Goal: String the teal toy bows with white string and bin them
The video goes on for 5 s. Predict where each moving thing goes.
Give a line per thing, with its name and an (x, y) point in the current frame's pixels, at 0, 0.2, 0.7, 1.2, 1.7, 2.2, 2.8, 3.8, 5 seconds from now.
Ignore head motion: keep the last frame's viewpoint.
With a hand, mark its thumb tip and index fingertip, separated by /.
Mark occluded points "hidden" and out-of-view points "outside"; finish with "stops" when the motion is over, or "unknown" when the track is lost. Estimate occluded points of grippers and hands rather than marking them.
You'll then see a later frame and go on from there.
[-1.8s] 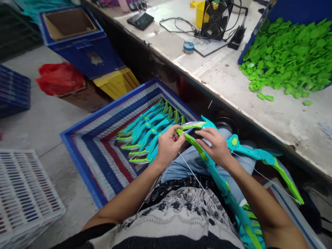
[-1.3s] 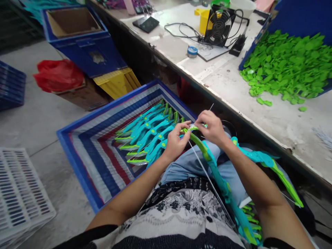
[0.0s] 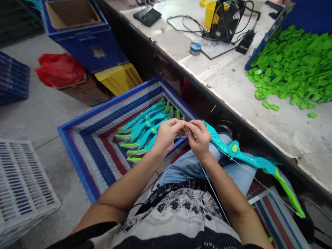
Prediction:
teal toy bow with green tips: hidden hidden hidden (211, 187) (211, 175) (222, 187) (222, 184) stops
teal toy bow with green tips: (234, 149) (234, 149) (234, 149) (234, 149) (234, 149) (234, 149) (236, 154) (235, 155) (257, 163)
white string: (214, 192) (212, 189) (202, 187) (199, 185) (196, 188) (195, 192) (206, 200) stops
white string: (252, 176) (252, 176) (252, 176) (252, 176) (252, 176) (252, 176) (252, 176) (271, 196) (250, 171)
left hand: (187, 124)/(184, 127) (188, 128)/(189, 128) (179, 139)/(182, 138) (176, 140)/(181, 140) (178, 140)/(178, 143) (174, 146)/(177, 147) (169, 150)/(171, 147) (240, 152)/(238, 153) (215, 110)/(212, 110)
right hand: (188, 126)/(181, 122) (190, 127)/(184, 126) (182, 138)/(176, 137) (180, 139)/(176, 139) (182, 141)/(178, 142) (178, 146)/(175, 148) (223, 149)/(227, 142) (221, 153)/(225, 144) (237, 156)/(233, 146)

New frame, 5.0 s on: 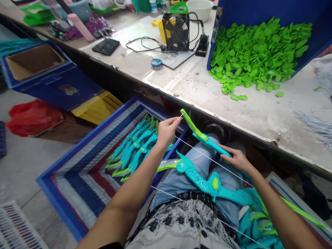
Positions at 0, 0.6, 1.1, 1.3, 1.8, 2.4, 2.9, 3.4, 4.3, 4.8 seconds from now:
teal toy bow with green tips: (236, 159) (232, 170) (215, 174) (211, 172) (212, 169) (205, 160) (204, 160) (205, 162) (211, 164) (216, 164)
white string: (228, 170) (224, 176) (208, 185) (205, 185) (203, 175) hidden hidden hidden (210, 191) (214, 188)
left hand: (182, 118)/(182, 117) (181, 119)/(180, 121) (175, 131)/(175, 130) (175, 131)/(174, 131) (174, 133)/(174, 132) (169, 126)/(168, 128) (169, 128)/(169, 129) (170, 131)/(171, 130) (174, 137)/(175, 139) (174, 140)/(176, 141)
right hand: (221, 155)/(217, 145) (219, 161)/(215, 149) (176, 125)/(173, 122) (175, 125)/(175, 126) (179, 121)/(180, 123) (172, 132)/(171, 134) (170, 127)/(166, 125) (171, 128)/(169, 131) (175, 136)/(174, 138) (176, 138)/(175, 141)

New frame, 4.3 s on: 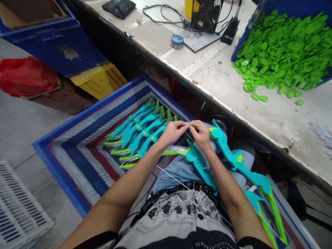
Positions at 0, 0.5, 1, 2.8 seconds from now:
teal toy bow with green tips: (215, 187) (215, 187) (215, 187) (126, 143)
teal toy bow with green tips: (239, 160) (239, 160) (239, 163) (139, 144)
white string: (200, 197) (200, 197) (200, 197) (119, 133)
white string: (228, 185) (228, 182) (223, 174) (128, 135)
left hand: (189, 126)/(189, 129) (187, 129)/(188, 131) (158, 168)/(159, 172) (128, 148)/(127, 142)
right hand: (190, 125)/(188, 127) (190, 128)/(188, 130) (224, 158)/(231, 147) (247, 136)/(247, 131)

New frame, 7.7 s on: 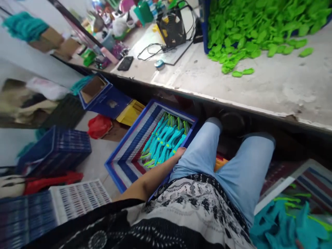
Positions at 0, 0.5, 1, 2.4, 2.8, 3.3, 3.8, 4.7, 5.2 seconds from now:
blue crate with striped lining: (151, 147) (144, 152) (151, 131) stops
small green plastic cap: hidden hidden (247, 71) (247, 71) (248, 71) (245, 118) (237, 135) hidden hidden
small green plastic cap: hidden hidden (237, 74) (237, 74) (237, 74) (237, 74) (237, 74) (237, 74) (242, 79)
left hand: (191, 147)/(190, 146) (186, 144)/(187, 146) (134, 122)/(138, 120) (231, 140)/(234, 127) (230, 143)/(234, 126) (233, 136)/(240, 129) (240, 129)/(242, 132) (236, 137)/(240, 132) (234, 134)/(238, 130)

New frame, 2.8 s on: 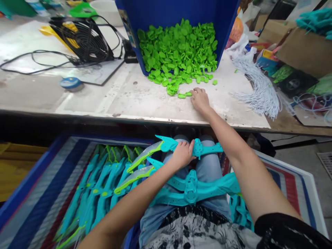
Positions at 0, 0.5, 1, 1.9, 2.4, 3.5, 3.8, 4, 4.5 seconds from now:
teal toy bow with green tips: (197, 148) (198, 148) (197, 149) (196, 149) (195, 144) (197, 139) (197, 139) (198, 138) (196, 140)
small green plastic cap: (189, 94) (200, 132) (198, 147) hidden hidden hidden hidden hidden hidden
small green plastic cap: (182, 96) (182, 96) (182, 96) (182, 96) (187, 101) (198, 146) (198, 146) (199, 145) hidden
left hand: (195, 156)/(193, 140) (195, 149)/(198, 140) (198, 141)/(200, 143) (198, 149)/(199, 143) (196, 147)/(197, 142) (200, 144)/(195, 140) (199, 144)/(196, 138) (199, 143)/(196, 138) (196, 144)/(196, 136)
right hand: (192, 98)/(190, 94) (198, 130)/(199, 131) (200, 146)/(201, 148) (197, 125)/(196, 127) (188, 102)/(187, 104) (197, 146)/(199, 146) (196, 146)/(200, 146) (195, 145)/(201, 146) (190, 147)/(192, 149)

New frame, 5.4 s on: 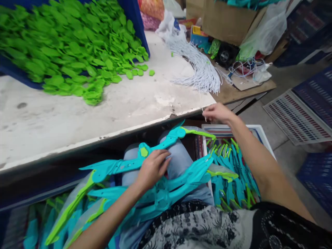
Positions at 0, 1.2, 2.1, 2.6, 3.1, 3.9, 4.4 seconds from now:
teal toy bow with green tips: (144, 155) (144, 155) (143, 155) (151, 145) (158, 145) (140, 161) (128, 172)
white string: (204, 115) (210, 126) (159, 170) (130, 191) (139, 164) (136, 167) (124, 189)
left hand: (170, 157)/(173, 154) (205, 145)/(206, 147) (128, 185)/(129, 183) (77, 205)/(94, 201) (4, 178)/(21, 173) (16, 172)/(16, 169) (17, 196)/(18, 190)
right hand: (203, 114)/(204, 115) (212, 142)/(213, 136) (146, 161)/(137, 154) (145, 153)/(131, 151) (150, 153)/(142, 148) (131, 154)/(128, 152) (8, 187)/(6, 187)

